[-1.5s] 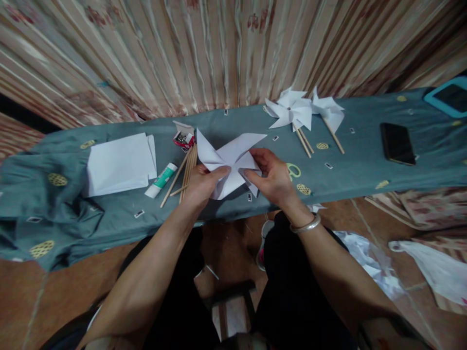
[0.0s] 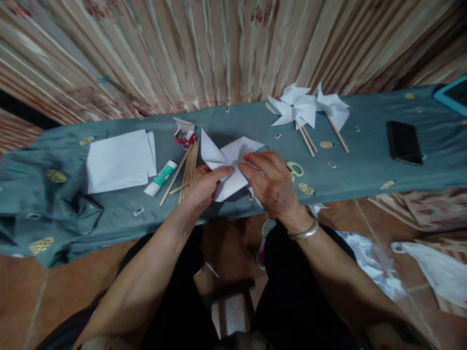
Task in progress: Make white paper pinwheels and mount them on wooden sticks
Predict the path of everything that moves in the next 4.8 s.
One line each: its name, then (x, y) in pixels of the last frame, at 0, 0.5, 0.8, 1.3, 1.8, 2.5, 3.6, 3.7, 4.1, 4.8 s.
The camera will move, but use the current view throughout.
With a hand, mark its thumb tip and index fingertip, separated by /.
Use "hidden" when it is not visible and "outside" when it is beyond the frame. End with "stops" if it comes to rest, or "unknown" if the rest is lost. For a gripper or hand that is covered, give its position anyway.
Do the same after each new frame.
right hand: (246, 173)/(232, 165) (250, 172)/(234, 166) (244, 178)/(233, 170) (243, 178)/(233, 172) (244, 179)/(231, 173) (252, 174)/(240, 155) stops

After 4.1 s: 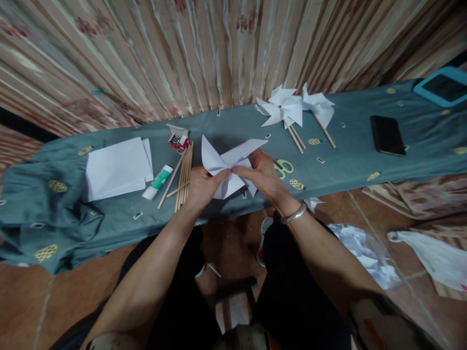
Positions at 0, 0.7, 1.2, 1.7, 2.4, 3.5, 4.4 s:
white paper pinwheel: (230, 167) (229, 167) (228, 164) (202, 152) (201, 156) (200, 157) (208, 159)
left hand: (233, 170)/(228, 169) (230, 171)/(227, 171) (227, 168)/(223, 173) (208, 154)/(202, 155) (204, 159)/(199, 156) (205, 158)/(197, 160) (210, 163)/(205, 161)
right hand: (233, 169)/(234, 156) (231, 170)/(234, 156) (229, 165)/(229, 158) (263, 146)/(264, 142) (245, 175)/(240, 179) (251, 178)/(243, 180) (255, 175)/(251, 178)

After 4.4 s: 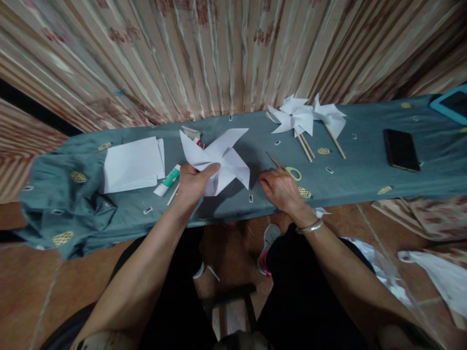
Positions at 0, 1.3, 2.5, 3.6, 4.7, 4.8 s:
white paper pinwheel: (219, 161) (226, 171) (224, 172) (223, 173) (227, 175) (228, 175)
left hand: (221, 165)/(216, 163) (229, 174)/(225, 175) (228, 177)/(224, 179) stops
right hand: (262, 179)/(258, 182) (235, 176)/(234, 176) (229, 178)/(232, 178) (229, 180)/(239, 167) (229, 179)/(239, 159) (229, 180)/(240, 159)

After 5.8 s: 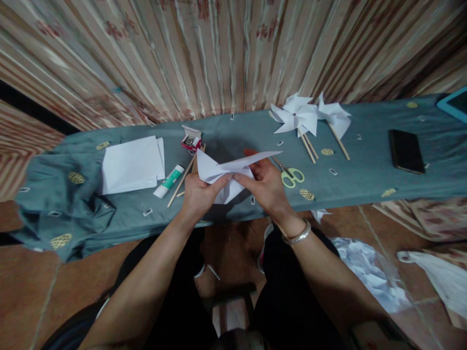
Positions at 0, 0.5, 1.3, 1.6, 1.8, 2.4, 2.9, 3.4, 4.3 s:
left hand: (230, 176)/(227, 173) (230, 174)/(227, 171) (229, 175)/(225, 175) (229, 175)/(225, 177) (229, 175)/(224, 179) (226, 177)/(224, 179) (225, 177)/(223, 178) (224, 179)/(222, 181) (224, 176)/(222, 174)
right hand: (231, 175)/(243, 154) (232, 173)/(240, 152) (231, 174)/(238, 156) (230, 174)/(238, 159) (231, 175)/(237, 160) (229, 176)/(235, 165) (226, 176)/(232, 169) (227, 179)/(232, 170) (227, 175)/(233, 166)

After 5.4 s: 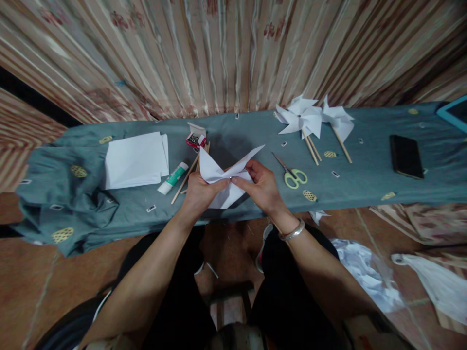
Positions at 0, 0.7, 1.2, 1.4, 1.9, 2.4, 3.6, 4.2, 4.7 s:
white paper pinwheel: (230, 177) (239, 178) (239, 204) (245, 199) (250, 189) (255, 216) (245, 195) stops
wooden stick: (184, 192) (184, 192) (211, 179) (214, 173) (239, 171) (234, 186) (235, 179) (239, 181) (238, 183)
left hand: (228, 182)/(225, 178) (213, 177)/(210, 163) (227, 174)/(230, 168) (231, 166)/(235, 168) (242, 179)/(238, 175) (233, 189)/(234, 186) (237, 182)/(236, 183) (238, 189)/(239, 186) (236, 190)/(239, 186)
right hand: (230, 179)/(237, 169) (245, 181)/(248, 171) (253, 201)/(242, 189) (258, 198)/(249, 186) (269, 187)/(267, 172) (263, 215)/(264, 191) (267, 189)/(263, 171) (263, 190)/(259, 172) (260, 191)/(260, 173)

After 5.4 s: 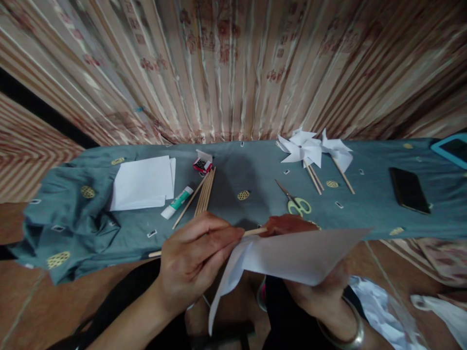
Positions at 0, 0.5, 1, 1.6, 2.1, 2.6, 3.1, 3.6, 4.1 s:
white paper pinwheel: (266, 256) (264, 254) (267, 247) (254, 235) (233, 234) (231, 233) stops
wooden stick: (244, 233) (244, 232) (243, 227) (177, 275) (227, 286) (232, 285) (235, 284) (230, 281) (230, 280)
left hand: (237, 240)/(254, 238) (234, 240)/(246, 238) (231, 241)/(246, 229) (236, 237)/(247, 238) (239, 256)/(233, 251) (235, 245)/(231, 246) (238, 247)/(236, 249) (234, 244)/(236, 253) (232, 243)/(237, 257)
right hand: (274, 251)/(274, 225) (269, 252)/(267, 229) (260, 240)/(257, 224) (259, 232)/(254, 218) (239, 231)/(237, 229) (234, 228)/(234, 224) (234, 229)/(232, 229) (233, 227)/(235, 228) (233, 228)/(237, 230)

